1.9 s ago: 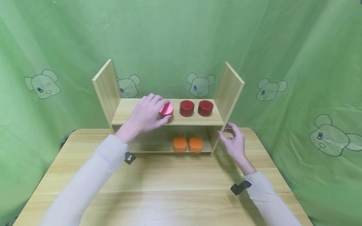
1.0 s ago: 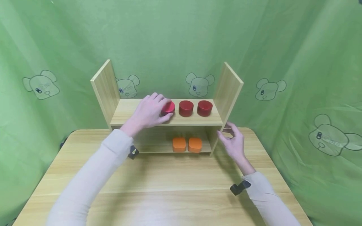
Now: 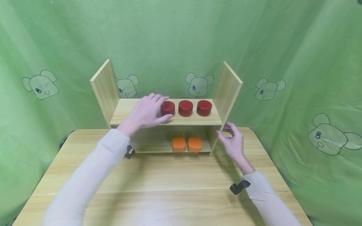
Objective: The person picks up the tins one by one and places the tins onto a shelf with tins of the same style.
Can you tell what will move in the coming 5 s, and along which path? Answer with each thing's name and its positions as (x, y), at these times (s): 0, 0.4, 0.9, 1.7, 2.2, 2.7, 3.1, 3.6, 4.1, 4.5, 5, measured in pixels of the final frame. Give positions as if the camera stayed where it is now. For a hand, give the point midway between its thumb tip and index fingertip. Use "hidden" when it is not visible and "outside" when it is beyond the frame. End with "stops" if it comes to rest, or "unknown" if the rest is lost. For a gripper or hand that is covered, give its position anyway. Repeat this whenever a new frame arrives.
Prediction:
left hand: (179, 107) (172, 110) (160, 118) (143, 135) (132, 148) (119, 167) (109, 180) (102, 186) (100, 188) (101, 187) (103, 184)

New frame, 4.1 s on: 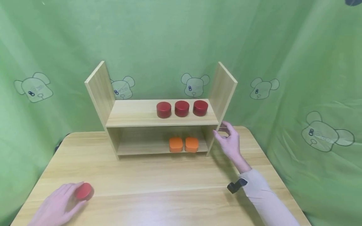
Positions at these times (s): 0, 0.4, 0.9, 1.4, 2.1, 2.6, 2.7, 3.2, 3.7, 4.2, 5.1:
round red tin: (84, 191) (85, 191) (87, 188) (96, 179) (107, 167) (112, 161) (113, 159) (120, 152) (126, 143) (132, 133) (143, 115)
left hand: (96, 191) (98, 190) (100, 186) (108, 178) (118, 165) (123, 158) (125, 157) (132, 149) (137, 141) (143, 131) (153, 115)

